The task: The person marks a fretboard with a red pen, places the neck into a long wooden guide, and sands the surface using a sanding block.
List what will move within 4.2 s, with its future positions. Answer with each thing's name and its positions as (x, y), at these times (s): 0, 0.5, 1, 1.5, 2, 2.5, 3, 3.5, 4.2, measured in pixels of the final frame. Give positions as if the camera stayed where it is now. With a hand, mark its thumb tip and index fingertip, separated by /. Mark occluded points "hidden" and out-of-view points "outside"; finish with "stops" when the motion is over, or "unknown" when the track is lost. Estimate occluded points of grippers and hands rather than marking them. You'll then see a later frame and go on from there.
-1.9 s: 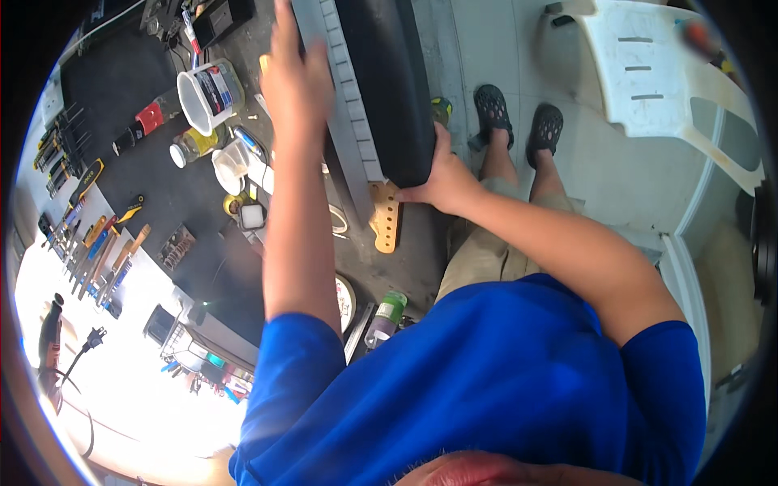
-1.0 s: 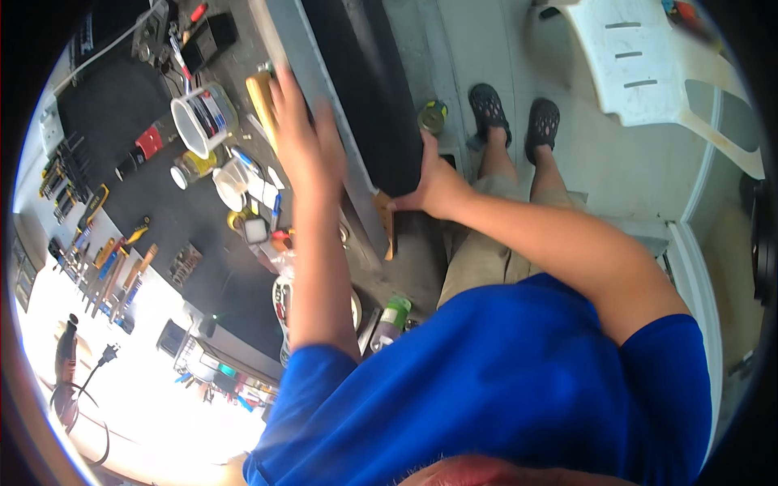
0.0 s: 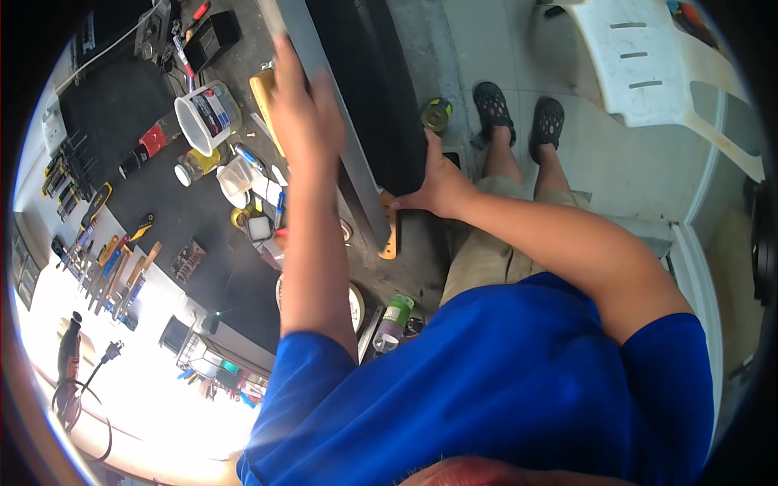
long gray metal sanding beam: (321, 100) (291, 70) (290, 85) (303, 112) (326, 149) (329, 157) (310, 134) (296, 99) (321, 147)
left hand: (313, 74)/(276, 37) (298, 48)/(265, 16) (297, 54)/(260, 26) (309, 80)/(270, 44) (318, 117)/(279, 81) (328, 132)/(291, 98) (307, 104)/(268, 71) (295, 84)/(253, 53) (323, 129)/(283, 92)

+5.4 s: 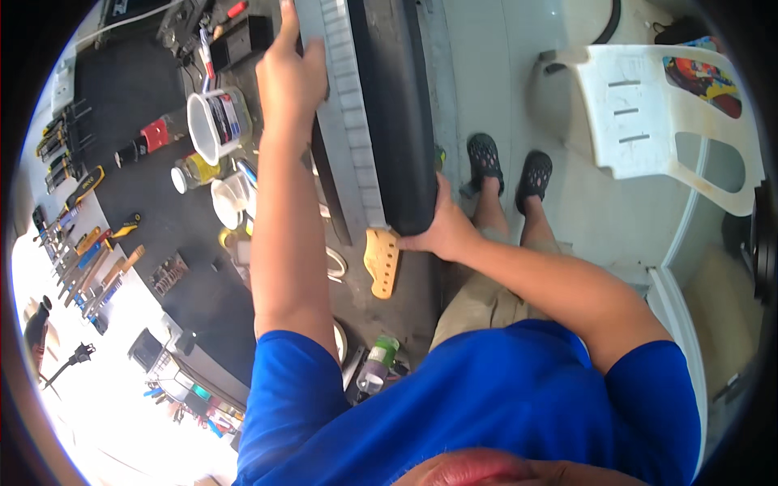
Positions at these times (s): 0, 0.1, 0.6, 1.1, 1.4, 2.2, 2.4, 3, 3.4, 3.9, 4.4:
long gray metal sanding beam: (311, 80) (331, 109) (341, 145) (356, 166) (322, 91) (350, 112) (358, 130) (369, 162) (378, 170) (367, 149) (350, 128)
left hand: (326, 60)/(299, 23) (339, 100)/(314, 57) (345, 124)/(320, 82) (359, 125)/(334, 81) (327, 53)/(306, 10) (351, 88)/(323, 45) (356, 105)/(333, 60) (371, 144)/(351, 103) (378, 132)/(356, 89) (370, 119)/(346, 79) (350, 95)/(325, 50)

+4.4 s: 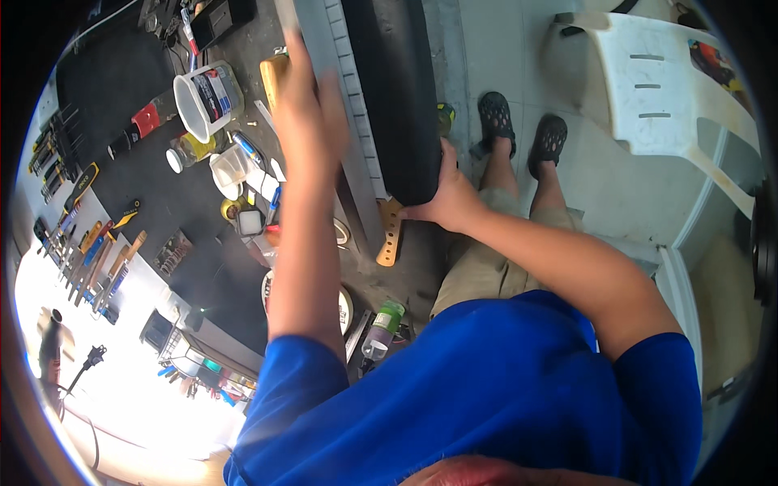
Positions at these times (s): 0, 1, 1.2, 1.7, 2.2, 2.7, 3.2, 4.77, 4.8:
long gray metal sanding beam: (325, 104) (291, 72) (329, 143) (341, 151) (334, 157) (329, 142) (322, 112) (320, 57) (329, 87)
left hand: (321, 69)/(286, 25) (292, 21)/outside (331, 98)/(306, 63) (338, 122)/(303, 76) (334, 119)/(302, 77) (329, 98)/(296, 57) (321, 70)/(288, 27) (316, 10)/outside (333, 38)/outside

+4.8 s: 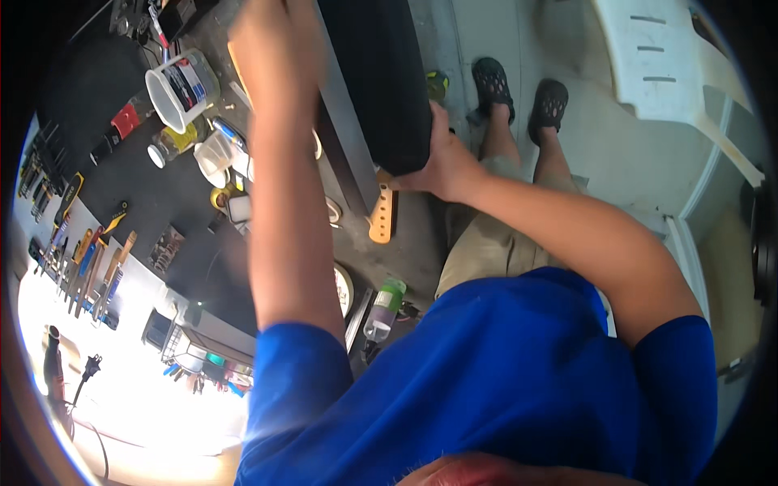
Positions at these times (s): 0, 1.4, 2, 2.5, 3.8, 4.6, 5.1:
long gray metal sanding beam: (309, 51) (317, 96) (294, 69) (282, 46) (318, 82) (338, 101) (325, 79)
left hand: (309, 0)/outside (316, 45)/(271, 5) (292, 34)/outside outside (307, 38)/outside (326, 64)/(292, 20) (323, 37)/outside

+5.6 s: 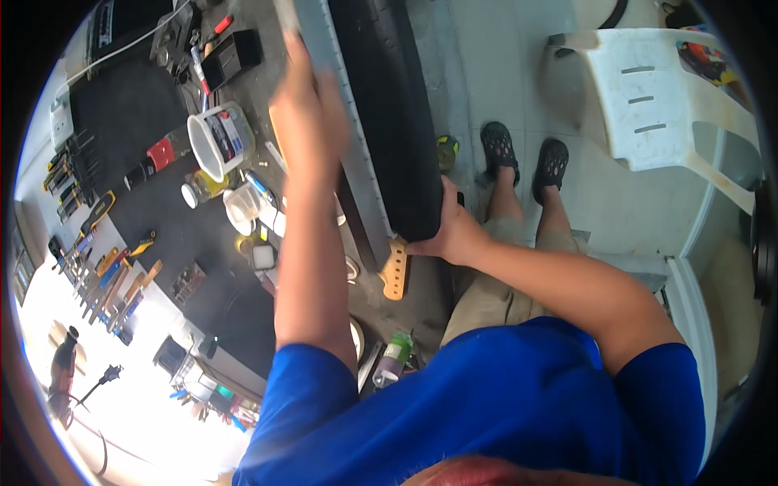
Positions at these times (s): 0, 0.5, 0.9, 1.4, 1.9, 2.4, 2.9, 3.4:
long gray metal sanding beam: (327, 109) (296, 85) (325, 127) (306, 112) (302, 102) (314, 96) (329, 109) (356, 137)
left hand: (328, 72)/(293, 29) (313, 33)/outside (320, 83)/(292, 45) (305, 71)/(276, 33) (302, 65)/(276, 28) (305, 46)/(280, 12) (331, 69)/(306, 26) (344, 99)/(317, 60)

